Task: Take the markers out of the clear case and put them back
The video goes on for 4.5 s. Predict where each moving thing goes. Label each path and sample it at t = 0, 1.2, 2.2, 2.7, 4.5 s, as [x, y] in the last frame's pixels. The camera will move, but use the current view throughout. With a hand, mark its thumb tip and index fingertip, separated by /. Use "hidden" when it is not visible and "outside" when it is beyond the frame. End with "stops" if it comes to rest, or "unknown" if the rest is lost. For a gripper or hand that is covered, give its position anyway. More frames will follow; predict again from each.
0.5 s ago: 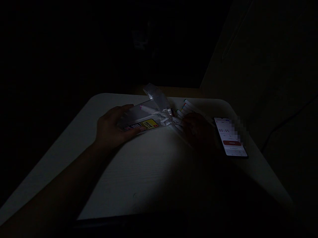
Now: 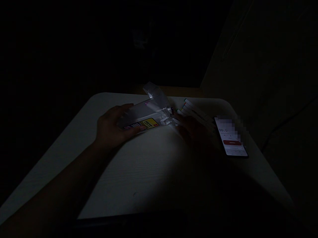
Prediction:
white marker with blue tip: hidden hidden hidden [156, 126] [185, 117]
left hand: [144, 128]/[133, 106] [140, 123]/[126, 103] [142, 126]/[129, 104] [145, 135]/[138, 108] [141, 125]/[129, 105]
right hand: [178, 127]/[174, 113] [180, 128]/[182, 120] [174, 130]/[179, 110] [168, 137]/[165, 126] [186, 122]/[183, 111]

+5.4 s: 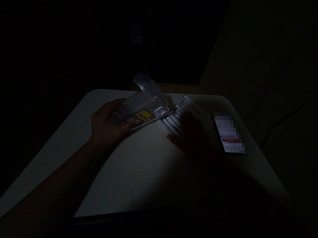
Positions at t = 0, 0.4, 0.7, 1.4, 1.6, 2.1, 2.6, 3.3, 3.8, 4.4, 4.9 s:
clear plastic marker case: [140, 110] [140, 109] [140, 111] [143, 116] [141, 114] [138, 107] stops
white marker with pink tip: hidden hidden hidden [151, 119] [164, 118] [183, 109] [182, 115] [178, 127] [176, 127] hidden hidden
left hand: [138, 121]/[126, 100] [138, 121]/[126, 100] [140, 125]/[126, 100] [143, 132]/[130, 103] [141, 128]/[127, 102] [137, 119]/[120, 99] stops
right hand: [168, 138]/[179, 117] [168, 137]/[178, 117] [173, 127]/[178, 107] [168, 131]/[165, 126] [176, 124]/[174, 120] [195, 118]/[189, 111] [192, 121]/[189, 115] [167, 142]/[176, 119] [165, 144]/[173, 118] stops

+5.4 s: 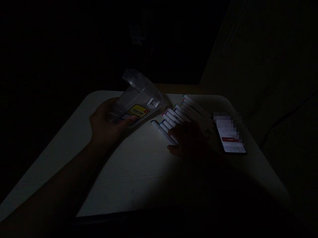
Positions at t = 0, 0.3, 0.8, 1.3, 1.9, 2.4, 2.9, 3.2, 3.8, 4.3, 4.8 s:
clear plastic marker case: [136, 106] [136, 107] [136, 107] [137, 107] [141, 112] [143, 116] [144, 118] [141, 114] [138, 107] stops
white marker with dark tip: [166, 135] [165, 135] [166, 128] [197, 95] [185, 111] [154, 117] [146, 123] [144, 121] hidden hidden hidden
white marker with teal tip: [172, 135] [172, 135] [172, 135] [172, 135] [172, 135] [172, 135] [172, 135] [172, 135] [174, 138] [171, 140] [179, 119]
left hand: [135, 118]/[119, 100] [134, 118]/[120, 100] [134, 117]/[119, 100] [138, 121]/[119, 99] [142, 128]/[126, 101] [144, 132]/[132, 104] [144, 133]/[133, 105] [143, 129]/[129, 102] [137, 120]/[119, 99] stops
right hand: [170, 146]/[171, 136] [167, 145]/[170, 136] [172, 136]/[176, 135] [209, 104]/[208, 100] [199, 108]/[202, 90] [179, 123]/[173, 124] [177, 138]/[158, 127] [187, 125]/[177, 115] [172, 144]/[171, 136] [175, 143]/[167, 136] [182, 121]/[177, 115]

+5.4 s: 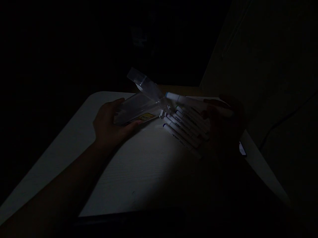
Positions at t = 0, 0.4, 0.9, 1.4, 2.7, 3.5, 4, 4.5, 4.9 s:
clear plastic marker case: [139, 109] [143, 114] [145, 116] [146, 118] [140, 111] [138, 109] [139, 109] [140, 110] [142, 113]
white marker with teal tip: [198, 104] [185, 114] [164, 121] [148, 125] [144, 117] hidden hidden hidden hidden
white marker with blue tip: [181, 139] [181, 139] hidden hidden [177, 136] [179, 122] [184, 112] [177, 115] [183, 110]
left hand: [142, 123]/[123, 100] [145, 129]/[131, 103] [146, 132]/[133, 104] [146, 132]/[135, 106] [143, 125]/[125, 101] [142, 122]/[121, 100] [142, 123]/[124, 99] [142, 124]/[125, 101] [144, 128]/[129, 102]
right hand: [208, 106]/[219, 96] [201, 108]/[205, 98] [182, 120]/[181, 118] [175, 133]/[163, 126] [175, 139]/[173, 133] [183, 131]/[178, 119] [191, 122]/[185, 109] [188, 125]/[183, 115] [203, 105]/[206, 95]

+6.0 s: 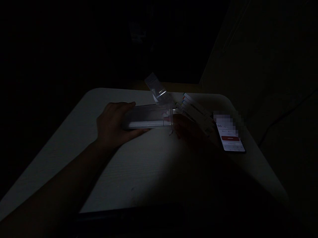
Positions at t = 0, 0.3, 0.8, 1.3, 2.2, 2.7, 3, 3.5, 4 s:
clear plastic marker case: [147, 117] [144, 111] [143, 110] [143, 110] [143, 110] [143, 110] [143, 112] [145, 114] [147, 117]
white marker with blue tip: [150, 122] [148, 118] [146, 116] [146, 116] [146, 116] [146, 116] [147, 117] hidden hidden
white marker with pink tip: [182, 132] [182, 132] [180, 132] [175, 130] [190, 115] [213, 108] [201, 106] [163, 118] [150, 123]
left hand: [146, 130]/[136, 104] [145, 127]/[130, 101] [145, 125]/[128, 100] [146, 125]/[129, 101] [145, 125]/[129, 100] [145, 125]/[128, 101] [145, 126]/[129, 101] [146, 128]/[133, 102] [146, 129]/[136, 104]
right hand: [174, 127]/[164, 123] [188, 119]/[181, 113] [178, 135]/[177, 129] [179, 136]/[175, 123] [201, 109]/[211, 95] [236, 102]/[249, 94] [228, 101]/[234, 92] [191, 112]/[187, 110] [175, 128]/[163, 120]

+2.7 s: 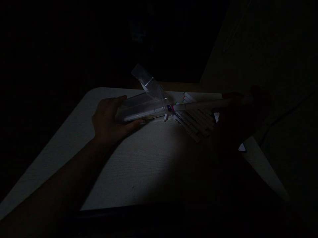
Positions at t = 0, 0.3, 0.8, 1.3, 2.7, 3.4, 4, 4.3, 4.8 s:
clear plastic marker case: [141, 108] [141, 109] [143, 111] [145, 115] [143, 111] [143, 111] [142, 109] [143, 110] [144, 113]
white marker with pink tip: [211, 104] [199, 103] [160, 115] [146, 120] [146, 118] [146, 119] [145, 116] [145, 117] [147, 120]
white marker with grey tip: [186, 128] [186, 128] hidden hidden [183, 126] [183, 125] [197, 105] [199, 104] [180, 111]
left hand: [143, 123]/[126, 98] [143, 124]/[127, 98] [144, 126]/[130, 99] [144, 127]/[134, 101] [144, 125]/[129, 100] [144, 125]/[129, 100] [144, 124]/[128, 99] [144, 124]/[129, 100] [144, 126]/[131, 100]
right hand: [235, 98]/[249, 89] [227, 97]/[233, 88] [189, 108]/[185, 107] [173, 125]/[161, 117] [181, 130]/[179, 121] [181, 131]/[179, 121] [203, 104]/[209, 96] [213, 100]/[225, 91] [196, 108]/[198, 98]

